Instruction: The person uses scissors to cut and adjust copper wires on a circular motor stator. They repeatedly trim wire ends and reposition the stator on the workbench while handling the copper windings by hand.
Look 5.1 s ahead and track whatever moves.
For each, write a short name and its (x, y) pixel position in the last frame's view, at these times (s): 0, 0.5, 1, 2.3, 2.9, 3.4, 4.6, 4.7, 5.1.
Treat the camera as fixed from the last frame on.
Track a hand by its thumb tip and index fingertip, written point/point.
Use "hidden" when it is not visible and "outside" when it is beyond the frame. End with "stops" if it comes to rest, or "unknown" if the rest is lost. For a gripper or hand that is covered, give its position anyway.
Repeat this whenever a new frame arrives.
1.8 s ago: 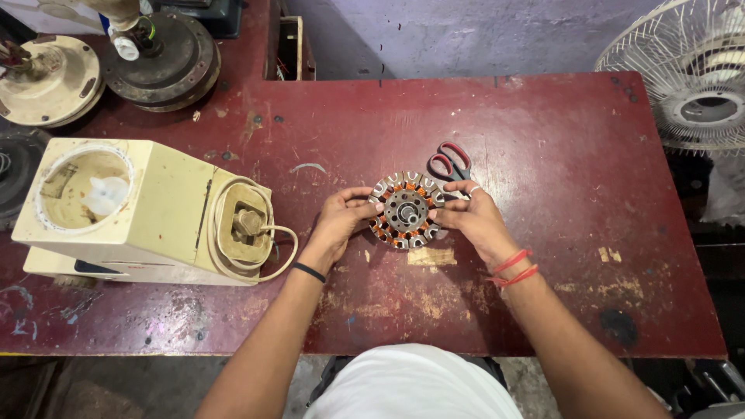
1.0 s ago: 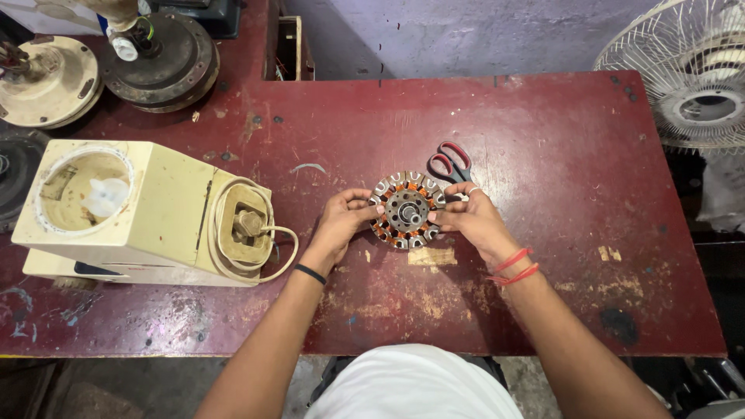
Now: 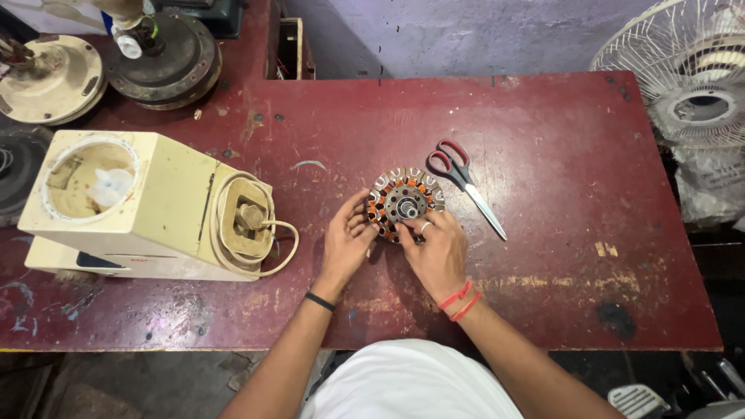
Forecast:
left hand: (377, 225)/(368, 191) (385, 222)/(387, 210) (395, 202)/(395, 196) (401, 211)/(400, 212) (407, 202)/(403, 200) stops
right hand: (399, 228)/(407, 224) (394, 234)/(402, 234) (438, 204)/(449, 181) (431, 201)/(430, 186) (442, 177)/(436, 170) (426, 188)/(416, 177) (428, 192)/(410, 178) (431, 187)/(403, 178) (422, 185)/(406, 184)

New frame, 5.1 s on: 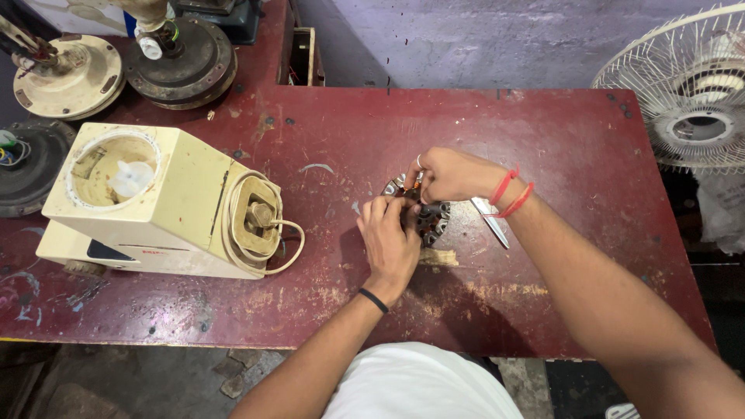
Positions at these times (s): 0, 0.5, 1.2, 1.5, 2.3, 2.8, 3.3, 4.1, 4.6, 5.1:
left hand: (417, 207)/(411, 208) (423, 210)/(422, 203) (425, 217)/(429, 210) (415, 199)/(417, 193) (427, 198)/(422, 197) (424, 208)/(422, 202) (426, 209)/(422, 199) (423, 212)/(422, 203) (423, 210)/(415, 206) (417, 214)/(413, 211)
right hand: (431, 190)/(415, 188) (433, 200)/(431, 180) (447, 217)/(445, 200) (447, 216)/(445, 197) (447, 214)/(445, 198) (446, 214)/(445, 198) (448, 213)/(445, 195) (433, 199)/(423, 185) (431, 198)/(425, 180) (425, 196)/(421, 181)

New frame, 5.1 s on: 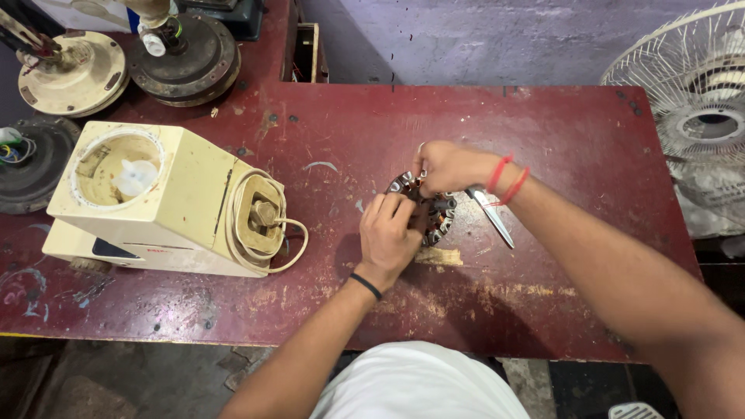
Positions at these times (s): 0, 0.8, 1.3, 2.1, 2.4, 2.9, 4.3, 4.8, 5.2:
scissors with red and black handles: (480, 198) (471, 195) (492, 149) (444, 126) (439, 129) (431, 134) (508, 134) (533, 177) (527, 182)
left hand: (416, 212)/(412, 209) (418, 209)/(420, 210) (411, 218)/(400, 197) (426, 211)/(423, 197) (424, 208)/(422, 196) (424, 208)/(421, 197) (423, 199)/(422, 199) (416, 204)/(424, 203) (420, 206)/(424, 204)
right hand: (425, 194)/(421, 179) (489, 230)/(501, 215) (487, 190)/(486, 193) (434, 168)/(441, 169) (432, 171)/(440, 169) (429, 174)/(440, 173) (469, 158)/(473, 158) (496, 200)/(501, 196) (490, 207)/(495, 208)

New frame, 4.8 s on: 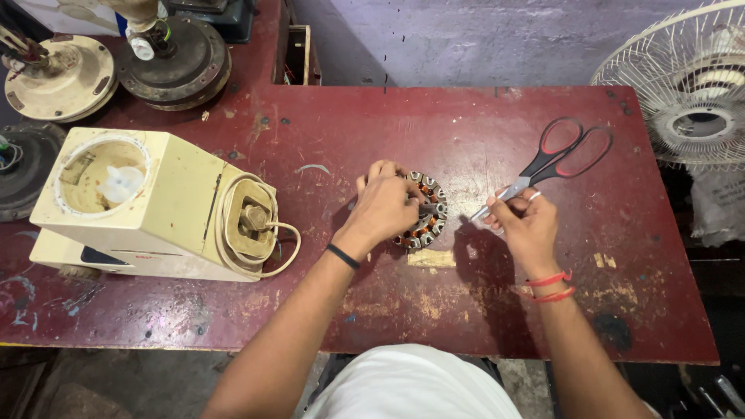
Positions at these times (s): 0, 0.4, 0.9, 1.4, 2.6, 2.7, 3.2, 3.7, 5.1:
circular motor stator with copper windings: (418, 212) (418, 212) (419, 210) (417, 210) (414, 207) (413, 206) (422, 191) (415, 180) (418, 182)
scissors with red and black handles: (526, 177) (523, 181) (510, 188) (475, 197) (490, 188) stops
left hand: (412, 206)/(420, 204) (416, 208)/(419, 205) (409, 205)/(429, 199) (419, 207)/(432, 204) (391, 200)/(397, 207) (389, 197)/(398, 204) (401, 193)/(412, 192) (395, 182)/(409, 182) (415, 161)/(419, 141)
right hand: (492, 200)/(496, 196) (486, 207)/(491, 208) (482, 220)/(486, 217) (475, 228)/(477, 225) (438, 237)/(446, 226) (445, 237)/(449, 222) (466, 197)/(465, 184) (443, 196)/(445, 175) (441, 177)/(443, 154)

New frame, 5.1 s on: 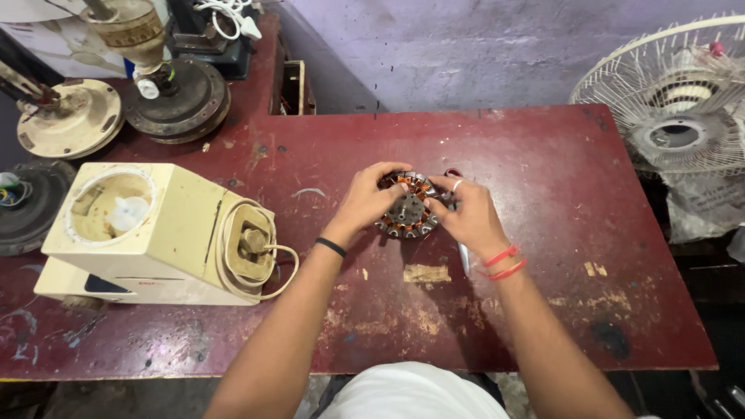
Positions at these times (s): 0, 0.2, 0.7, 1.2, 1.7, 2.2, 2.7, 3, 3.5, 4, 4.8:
circular motor stator with copper windings: (406, 206) (401, 209) (400, 209) (402, 209) (400, 209) (392, 224) (390, 215) (385, 213) (386, 207) (384, 210) (391, 208)
loose strand of copper wire: hidden hidden hidden hidden (467, 374) (457, 326) (451, 297) (495, 229) (485, 261) (428, 276) (339, 300)
left hand: (403, 187)/(406, 167) (396, 185)/(394, 172) (400, 184)/(400, 173) (399, 182)/(398, 171) (395, 184)/(394, 172) (389, 193)/(395, 189) (387, 191)/(388, 182) (386, 189)/(379, 181) (391, 186)/(385, 173) (393, 167)/(388, 186) (378, 194)/(376, 210)
right hand: (428, 200)/(428, 178) (438, 220)/(437, 213) (456, 248)/(443, 253) outside outside (417, 229)/(404, 205) (405, 210)/(401, 202) (415, 192)/(409, 186) (408, 170)/(404, 161) (401, 182)/(395, 170) (402, 188)/(392, 171)

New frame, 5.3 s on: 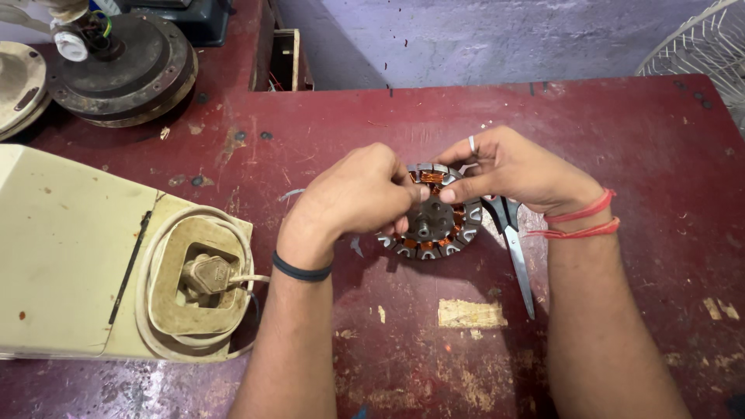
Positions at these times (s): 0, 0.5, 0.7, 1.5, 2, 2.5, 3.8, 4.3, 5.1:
circular motor stator with copper windings: (430, 213) (435, 214) (435, 214) (419, 214) (426, 212) (418, 180) (413, 177) (422, 171) (416, 180)
loose strand of copper wire: hidden hidden hidden (365, 381) (336, 340) (412, 174) (363, 272) (351, 263) (372, 246)
left hand: (421, 192)/(402, 217) (413, 219)/(407, 232) (410, 227)/(411, 237) (432, 180)/(427, 164) (426, 195)/(440, 174) (410, 134)/(418, 131) (397, 128)/(422, 126) (412, 133)/(419, 123) (398, 134)/(419, 123)
right hand: (447, 197)/(426, 175) (448, 189)/(433, 175) (448, 188)/(433, 173) (435, 174)/(426, 172) (447, 200)/(437, 182) (437, 163)/(425, 133) (414, 175)/(399, 151) (355, 376)/(349, 362) (412, 176)/(408, 154)

